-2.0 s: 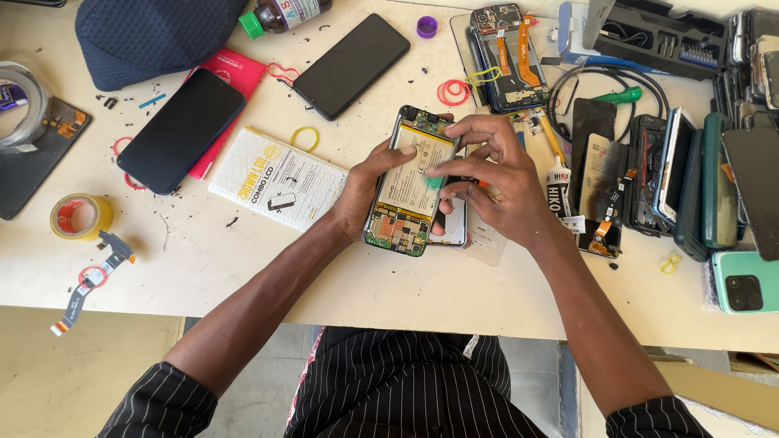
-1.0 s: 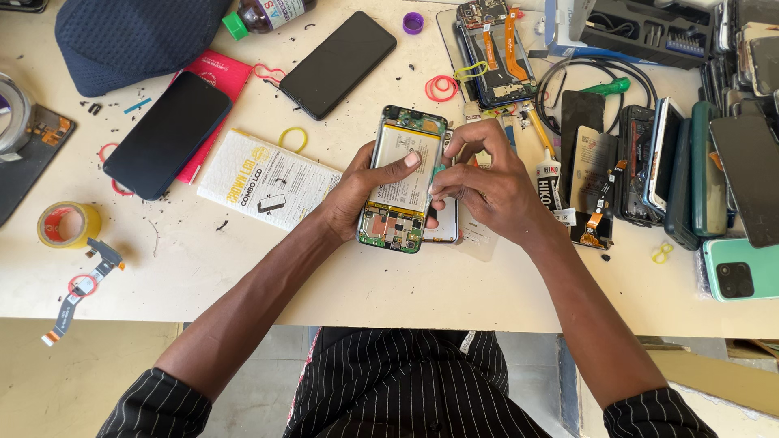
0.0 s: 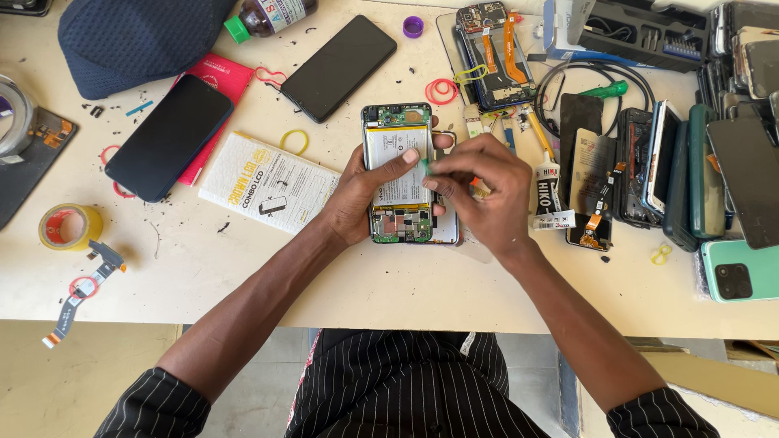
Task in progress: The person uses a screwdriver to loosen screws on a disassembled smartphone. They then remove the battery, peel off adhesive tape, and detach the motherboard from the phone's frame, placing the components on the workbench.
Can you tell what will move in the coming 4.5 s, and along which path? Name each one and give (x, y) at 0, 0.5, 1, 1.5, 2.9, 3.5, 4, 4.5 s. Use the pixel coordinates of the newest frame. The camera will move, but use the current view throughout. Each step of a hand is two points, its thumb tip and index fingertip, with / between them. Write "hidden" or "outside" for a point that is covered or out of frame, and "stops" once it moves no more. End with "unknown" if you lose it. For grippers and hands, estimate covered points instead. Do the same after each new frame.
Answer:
opened smartphone frame with circuit boards: (398, 174) (395, 170) (395, 178) (396, 186) (403, 200) (391, 192) (399, 189) (392, 161)
white phone battery with yellow edges: (398, 167) (395, 167) (393, 170) (399, 182) (408, 195) (404, 195) (405, 176) (413, 153)
left hand: (416, 156)/(423, 137) (404, 148)/(420, 122) (392, 134)/(428, 142) (386, 132)/(428, 151) (390, 148)/(438, 159) (361, 125)/(441, 146) (367, 116)/(435, 128) (413, 167)/(370, 94)
right hand: (434, 177)/(436, 166) (436, 173)/(431, 160) (419, 179)/(440, 172) (421, 182)/(439, 182) (425, 196)/(431, 200) (437, 211)/(445, 221) (437, 173)/(446, 191) (421, 205)/(445, 112)

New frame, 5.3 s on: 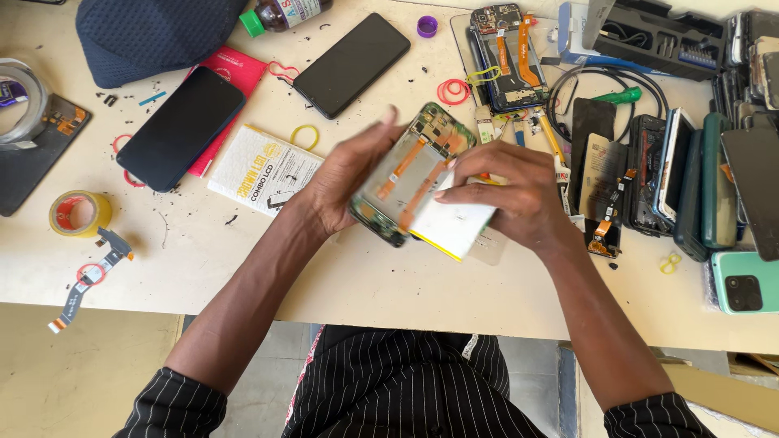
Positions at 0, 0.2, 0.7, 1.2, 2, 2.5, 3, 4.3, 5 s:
opened smartphone frame with circuit boards: (411, 174) (413, 166) (407, 156) (412, 162) (396, 148) (393, 147) (397, 149) (384, 143) (391, 154)
white phone battery with yellow edges: (453, 217) (465, 192) (464, 169) (462, 176) (458, 163) (444, 158) (447, 166) (462, 170) (459, 169)
left hand: (390, 108)/(441, 135) (433, 180)/(432, 141) (433, 166)/(425, 140) (437, 172)/(427, 140) (414, 133)/(411, 125) (424, 149)/(409, 121) (429, 157)/(417, 127) (394, 118)/(404, 116) (390, 115)/(418, 130)
right hand: (446, 201)/(437, 197) (462, 169)/(462, 149) (460, 154)/(454, 139) (465, 170)/(461, 142) (477, 167)/(477, 177) (484, 145)/(472, 133) (460, 171)/(463, 171) (466, 178)/(468, 150) (465, 174)/(475, 152)

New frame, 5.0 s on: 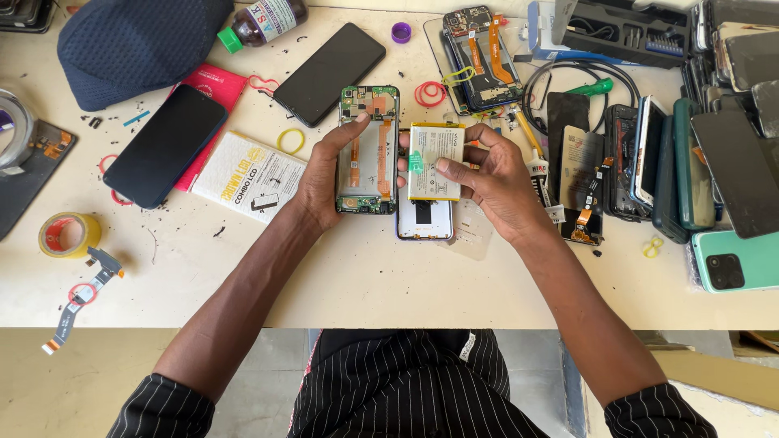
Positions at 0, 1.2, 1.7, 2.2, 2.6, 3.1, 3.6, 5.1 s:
opened smartphone frame with circuit boards: (368, 151) (369, 150) (368, 152) (369, 153) (369, 152) (364, 150) (372, 149) (407, 166)
white phone battery with yellow edges: (436, 162) (434, 163) (432, 164) (432, 165) (436, 161) (442, 167) (425, 187) (430, 230)
left hand: (364, 113)/(393, 127) (367, 117)/(393, 127) (367, 120)/(392, 134) (368, 120)/(393, 132) (368, 118)/(393, 133) (341, 106)/(387, 114) (329, 108)/(390, 110) (373, 142)/(418, 136)
right hand: (441, 166)/(450, 144) (438, 165)/(445, 146) (439, 166)/(446, 147) (440, 167)/(445, 145) (441, 166)/(449, 146) (454, 161)/(455, 137) (433, 187)/(438, 146) (429, 151)/(432, 146)

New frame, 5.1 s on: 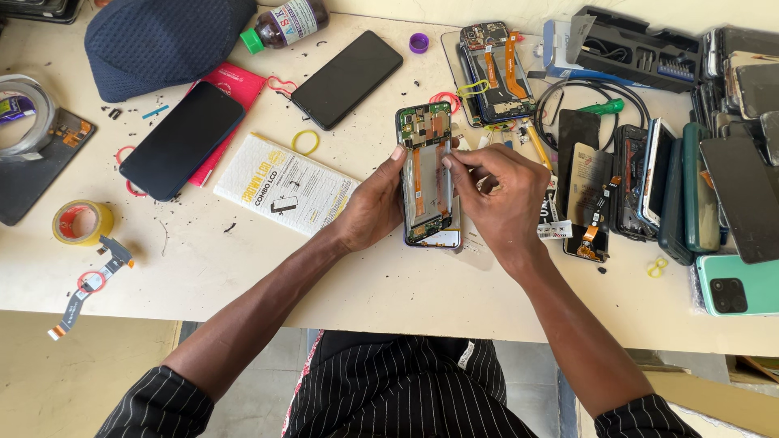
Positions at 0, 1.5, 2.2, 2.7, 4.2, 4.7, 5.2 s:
clear adhesive film: (430, 183) (421, 187) (419, 189) (420, 191) (407, 197) (405, 200) (413, 200)
left hand: (395, 148)/(438, 144) (387, 142)/(430, 145) (388, 142)/(440, 145) (393, 140)/(442, 151) (390, 130)/(444, 147) stops
right hand: (450, 159)/(453, 155) (433, 189)/(435, 187) (429, 197)/(432, 194) (425, 204)/(428, 203) (414, 225)/(422, 225) (432, 223)/(440, 218) (447, 205)/(451, 199)

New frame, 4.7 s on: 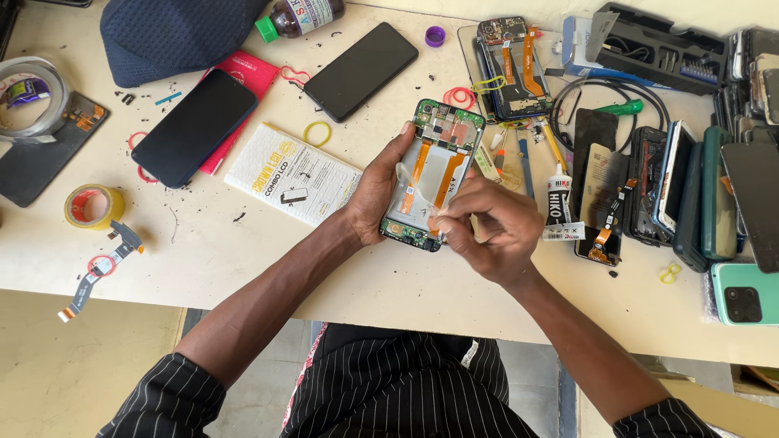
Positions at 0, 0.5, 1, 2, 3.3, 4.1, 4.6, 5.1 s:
opened smartphone frame with circuit boards: (431, 175) (430, 173) (430, 171) (434, 166) (438, 162) (435, 169) (413, 152) (414, 153)
clear adhesive film: (417, 197) (426, 196) (429, 195) (427, 201) (435, 195) (553, 158) (464, 176) (487, 166)
left hand: (407, 126)/(460, 151) (405, 126)/(457, 148) (405, 124)/(454, 145) (400, 121)/(458, 137) (405, 128)/(455, 139) (400, 126)/(466, 145) (400, 112)/(441, 136) (419, 124)/(436, 129)
right hand: (444, 221)/(453, 216) (461, 204)/(465, 197) (470, 194)/(471, 190) (464, 204)/(465, 199) (480, 186)/(478, 188) (585, 136)/(579, 155) (491, 150)/(490, 151) (490, 143)/(492, 135)

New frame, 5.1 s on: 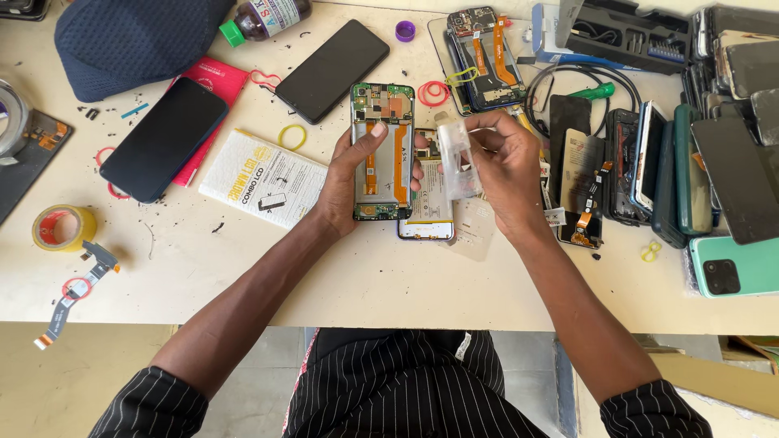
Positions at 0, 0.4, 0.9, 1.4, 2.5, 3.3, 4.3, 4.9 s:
opened smartphone frame with circuit boards: (382, 152) (372, 146) (362, 140) (396, 162) (417, 171) (396, 158) (402, 167) (401, 168)
clear adhesive film: (458, 159) (438, 155) (432, 192) hidden hidden hidden hidden hidden
left hand: (383, 122)/(403, 126) (392, 133)/(393, 120) (340, 103)/(402, 122) (352, 113)/(423, 124) (381, 141)/(424, 145) (360, 119)/(419, 112) (371, 126)/(422, 132) (369, 130)/(418, 137)
right hand: (459, 136)/(461, 128) (447, 150)/(468, 119) (428, 180)/(439, 143) (441, 180)/(448, 137) (415, 163)/(417, 149) (428, 195)/(427, 194) (426, 160)/(430, 151) (426, 161)/(431, 154)

